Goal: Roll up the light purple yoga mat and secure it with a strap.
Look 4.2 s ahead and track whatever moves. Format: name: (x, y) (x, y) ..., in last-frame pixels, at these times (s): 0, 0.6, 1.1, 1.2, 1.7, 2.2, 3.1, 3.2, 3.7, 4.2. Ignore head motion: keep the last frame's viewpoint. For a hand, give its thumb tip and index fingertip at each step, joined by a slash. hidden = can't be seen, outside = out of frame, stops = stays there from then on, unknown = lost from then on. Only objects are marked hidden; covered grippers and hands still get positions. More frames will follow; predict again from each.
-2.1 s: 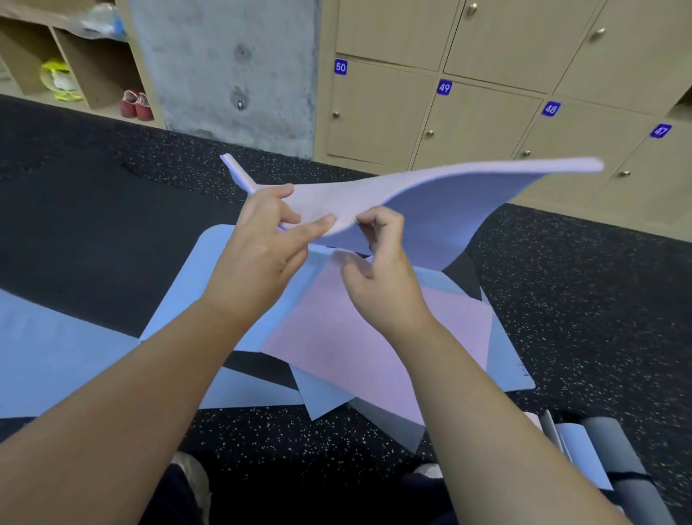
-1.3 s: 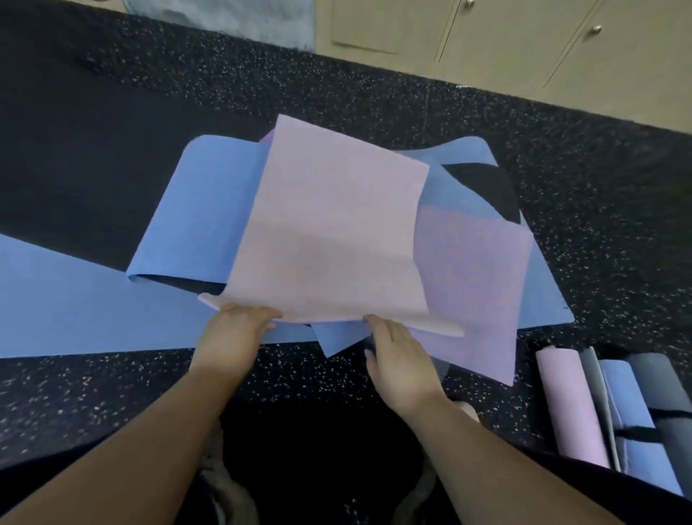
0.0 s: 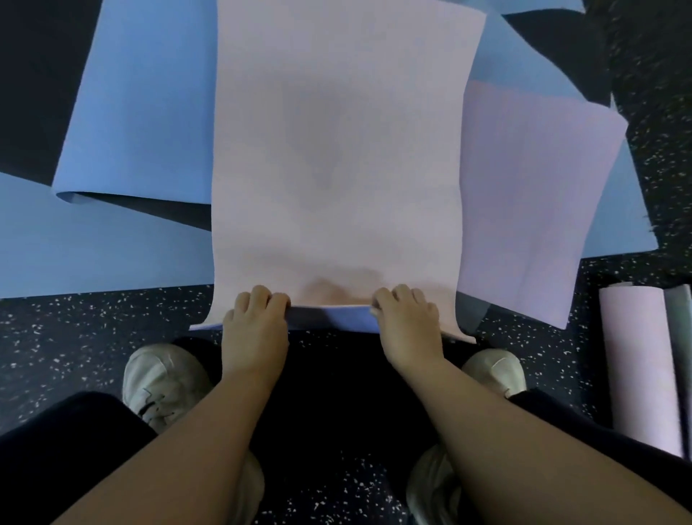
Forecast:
light purple yoga mat with pale pink reverse: (339, 173) (339, 175) (339, 184) (339, 187) (336, 200) stops
left hand: (269, 326)/(277, 304) (283, 328)/(302, 283) (293, 309)/(314, 274) (291, 313)/(315, 276) (287, 356)/(310, 306) (293, 345)/(312, 314) (299, 330)/(306, 311) (294, 319)/(304, 306) (290, 308)/(295, 286) (328, 315)/(301, 296)
right hand: (377, 317)/(382, 309) (372, 316)/(369, 287) (390, 335)/(377, 290) (382, 334)/(372, 288) (365, 356)/(367, 315) (375, 358)/(369, 318) (384, 340)/(371, 318) (386, 325)/(370, 306) (386, 318)/(378, 312) (376, 329)/(375, 311)

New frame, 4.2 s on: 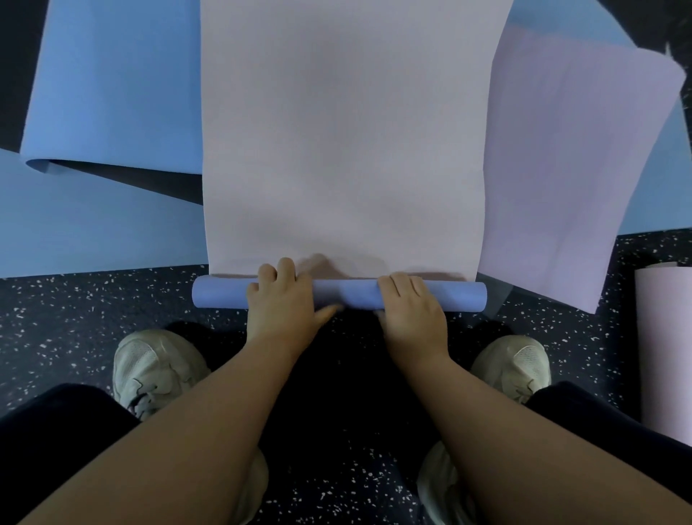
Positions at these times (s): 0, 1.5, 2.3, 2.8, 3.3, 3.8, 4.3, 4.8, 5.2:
light purple yoga mat with pale pink reverse: (344, 173) (344, 160) (346, 150) (348, 141) (348, 141) (345, 191) (347, 237) (347, 229) (347, 226)
left hand: (334, 298)/(304, 276) (308, 245)/(305, 230) (302, 294)/(324, 230) (313, 244)/(328, 188) (307, 233)/(324, 185) (288, 315)/(318, 271) (301, 357)/(318, 313) (306, 333)/(320, 295) (309, 334)/(313, 288)
right hand: (386, 312)/(386, 293) (363, 289)/(381, 229) (382, 263)/(375, 204) (399, 262)/(388, 199) (389, 242)/(387, 196) (384, 305)/(391, 271) (388, 358)/(389, 319) (380, 319)/(384, 301) (380, 290)/(379, 262)

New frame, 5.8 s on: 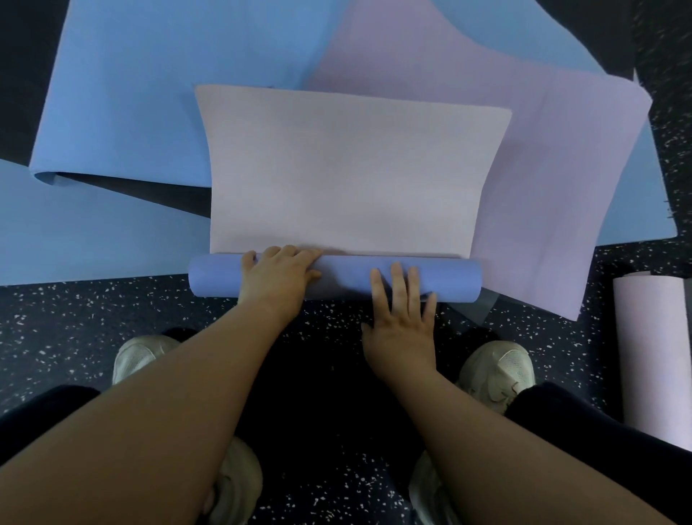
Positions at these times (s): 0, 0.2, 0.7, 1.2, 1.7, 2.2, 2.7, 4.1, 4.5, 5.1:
light purple yoga mat with pale pink reverse: (342, 227) (341, 228) (343, 218) (342, 212) (337, 245) (336, 302) (336, 289) (338, 249) (341, 236) (337, 243)
left hand: (313, 258)/(318, 238) (313, 269)/(323, 242) (322, 281)/(327, 220) (306, 248)/(329, 192) (280, 302)/(306, 252) (286, 358)/(307, 313) (310, 349)/(311, 291) (328, 287)/(321, 237) (317, 260)/(327, 191) (307, 274)/(324, 213)
right hand: (360, 333)/(377, 272) (363, 310)/(381, 254) (373, 282)/(375, 214) (391, 257)/(376, 205) (394, 297)/(392, 260) (374, 346)/(387, 315) (361, 321)/(380, 287) (373, 281)/(376, 216) (396, 277)/(389, 220) (325, 391)/(311, 357)

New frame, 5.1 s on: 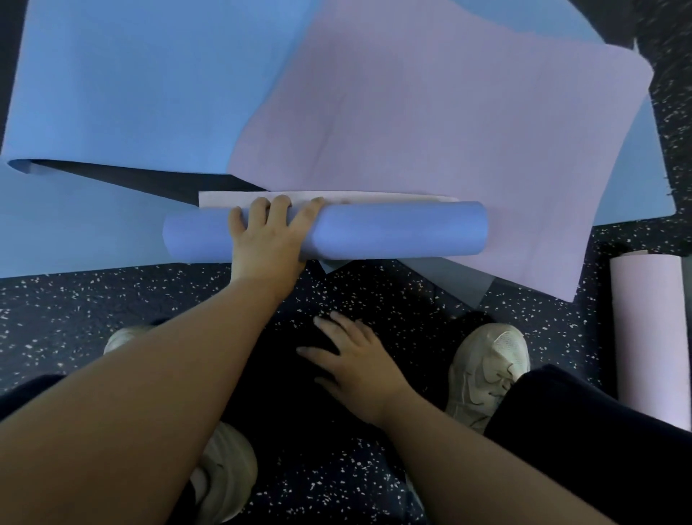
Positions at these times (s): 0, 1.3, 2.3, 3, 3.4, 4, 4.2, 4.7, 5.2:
light purple yoga mat with pale pink reverse: (327, 229) (328, 253) (335, 267) (364, 250) (335, 256) (307, 429) (263, 497) hidden (277, 467)
black elastic strap: hidden (439, 286) (451, 265) (461, 220) (489, 209) (427, 320) (388, 378) hidden (245, 347)
left hand: (297, 262)/(312, 199) (303, 279)/(309, 223) (397, 284)/(388, 216) (408, 279)/(372, 205) (363, 318)/(329, 205) (284, 474)/(293, 193) unknown
right hand: (318, 380)/(303, 346) (453, 304)/(436, 292) (459, 288)/(466, 253) (447, 246)/(477, 208) (411, 255)/(525, 86) (418, 346)/(455, 190) (329, 420)/(392, 234) outside/(329, 203) unknown

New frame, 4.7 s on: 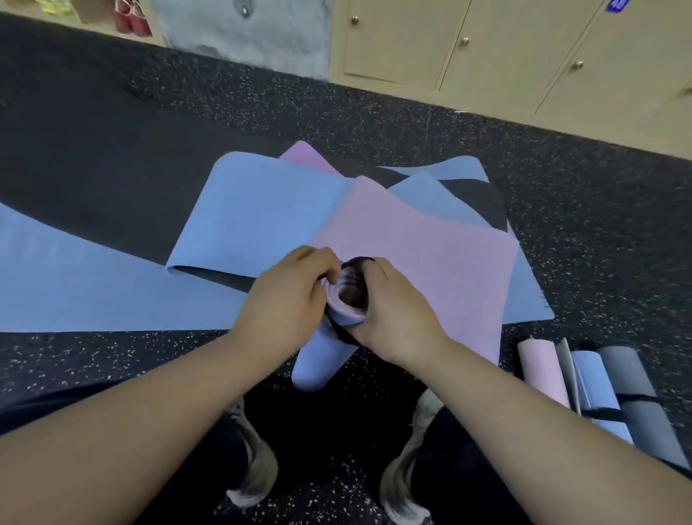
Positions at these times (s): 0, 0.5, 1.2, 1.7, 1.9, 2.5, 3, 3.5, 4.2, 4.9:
light purple yoga mat with pale pink reverse: (330, 336) (328, 325) (335, 326) (337, 324) (339, 323) (342, 330) (336, 334) (327, 350) (335, 333) (349, 305)
black elastic strap: (346, 298) (325, 295) (345, 302) (359, 304) (360, 304) (359, 338) (351, 340) (331, 350) (334, 355) (347, 342)
left hand: (319, 282)/(334, 278) (310, 277)/(334, 249) (348, 344)/(352, 272) (351, 336)/(351, 274) (350, 336)/(351, 274) (342, 336)/(349, 274) (341, 340)/(333, 269) (296, 325)/(328, 284) (303, 334)/(310, 302) (344, 343)/(332, 277)
right hand: (322, 317)/(344, 268) (331, 313)/(339, 265) (335, 346)/(344, 258) (374, 284)/(368, 274) (382, 283)/(368, 280) (404, 323)/(386, 315) (376, 316)/(370, 292) (371, 333)/(366, 323) (374, 341)/(368, 331) (333, 346)/(358, 296)

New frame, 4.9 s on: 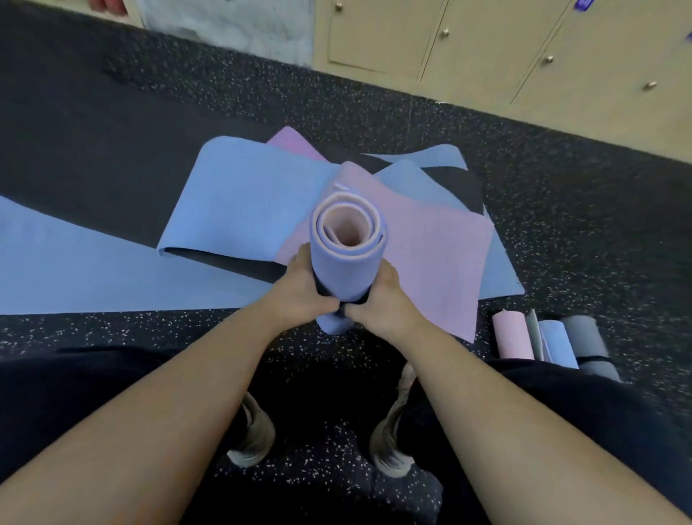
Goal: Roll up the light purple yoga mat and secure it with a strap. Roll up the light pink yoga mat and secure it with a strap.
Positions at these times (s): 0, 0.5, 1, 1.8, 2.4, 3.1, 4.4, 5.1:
light purple yoga mat with pale pink reverse: (345, 271) (410, 207) (575, 235) (613, 366) (619, 398) (580, 396) (582, 365) (582, 365)
black elastic strap: (344, 304) (411, 251) (581, 280) (618, 377) (612, 368) (572, 363) (586, 367) (586, 367)
left hand: (342, 303)/(328, 246) (429, 254)/(396, 160) (672, 289)/(605, 181) (684, 375)/(625, 314) (634, 384)/(599, 338) (630, 383)/(598, 343) (480, 289)/(453, 240) (357, 246)/(342, 215)
right hand: (332, 306)/(352, 264) (420, 259)/(455, 201) (611, 300)/(689, 211) (609, 413)/(661, 360) (603, 405)/(659, 386) (573, 415)/(597, 388) (517, 289)/(543, 242) (398, 253)/(415, 219)

